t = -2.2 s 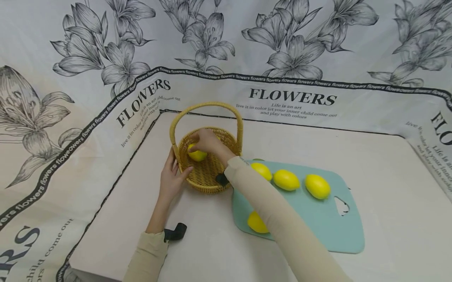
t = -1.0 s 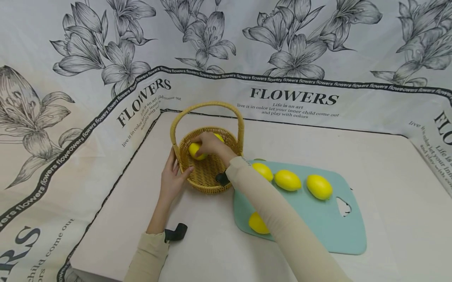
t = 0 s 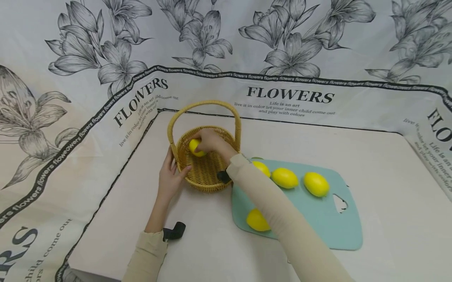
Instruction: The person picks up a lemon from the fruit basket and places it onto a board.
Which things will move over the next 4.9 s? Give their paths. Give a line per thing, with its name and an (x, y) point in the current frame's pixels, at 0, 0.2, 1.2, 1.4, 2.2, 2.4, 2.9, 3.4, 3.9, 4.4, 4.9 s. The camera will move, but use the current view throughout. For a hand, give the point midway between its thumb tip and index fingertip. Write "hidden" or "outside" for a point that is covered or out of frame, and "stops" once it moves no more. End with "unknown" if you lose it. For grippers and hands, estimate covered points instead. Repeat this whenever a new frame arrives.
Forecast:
yellow lemon: (198, 147) (199, 147) (205, 147) (206, 147) (218, 153) (221, 155) (234, 158) (244, 168) (261, 180) (278, 190) (290, 201)
right hand: (200, 144) (201, 144) (209, 144) (210, 144) (223, 150) (226, 151) (239, 156) (250, 167) (266, 179) (285, 190) (296, 199)

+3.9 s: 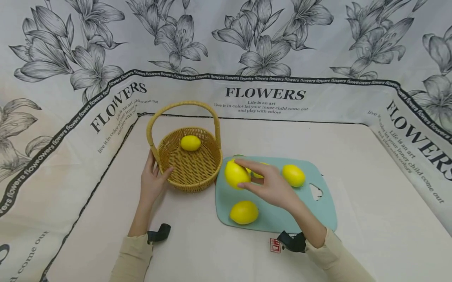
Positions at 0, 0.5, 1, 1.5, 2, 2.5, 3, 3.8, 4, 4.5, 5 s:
yellow lemon: (237, 175) (254, 183) (266, 193) (270, 196) (270, 197) (273, 196) (276, 195) (281, 193) (282, 192) stops
right hand: (243, 174) (261, 182) (272, 190) (275, 194) (276, 194) (281, 192) (283, 192) (286, 189) (285, 185) (274, 179) (261, 172)

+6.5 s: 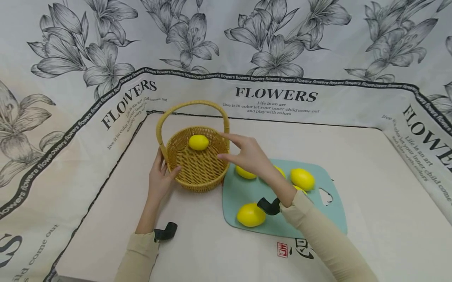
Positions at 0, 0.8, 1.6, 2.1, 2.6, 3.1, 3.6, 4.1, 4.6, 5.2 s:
right hand: (225, 145) (206, 135) (198, 130) (195, 128) (199, 133) (201, 135) (203, 139) stops

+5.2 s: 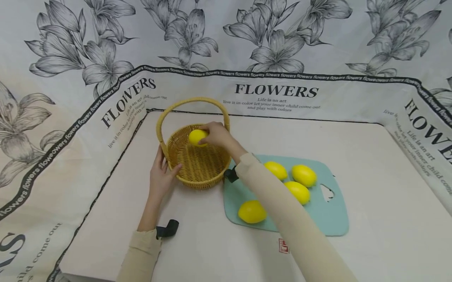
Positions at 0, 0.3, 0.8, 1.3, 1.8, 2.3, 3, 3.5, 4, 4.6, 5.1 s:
yellow lemon: (198, 138) (198, 139) (202, 141) (205, 143) (210, 144) (222, 148) (236, 152) (251, 162) (267, 173) (282, 188) (285, 201)
right hand: (205, 136) (205, 137) (208, 138) (212, 140) (217, 142) (228, 145) (243, 150) (259, 161) (274, 172) (290, 188) (293, 200)

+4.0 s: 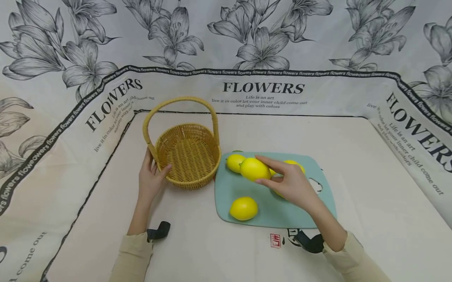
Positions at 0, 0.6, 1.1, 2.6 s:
yellow lemon: (255, 170) (270, 184) (274, 197) (271, 196)
right hand: (262, 169) (278, 183) (281, 196) (283, 200)

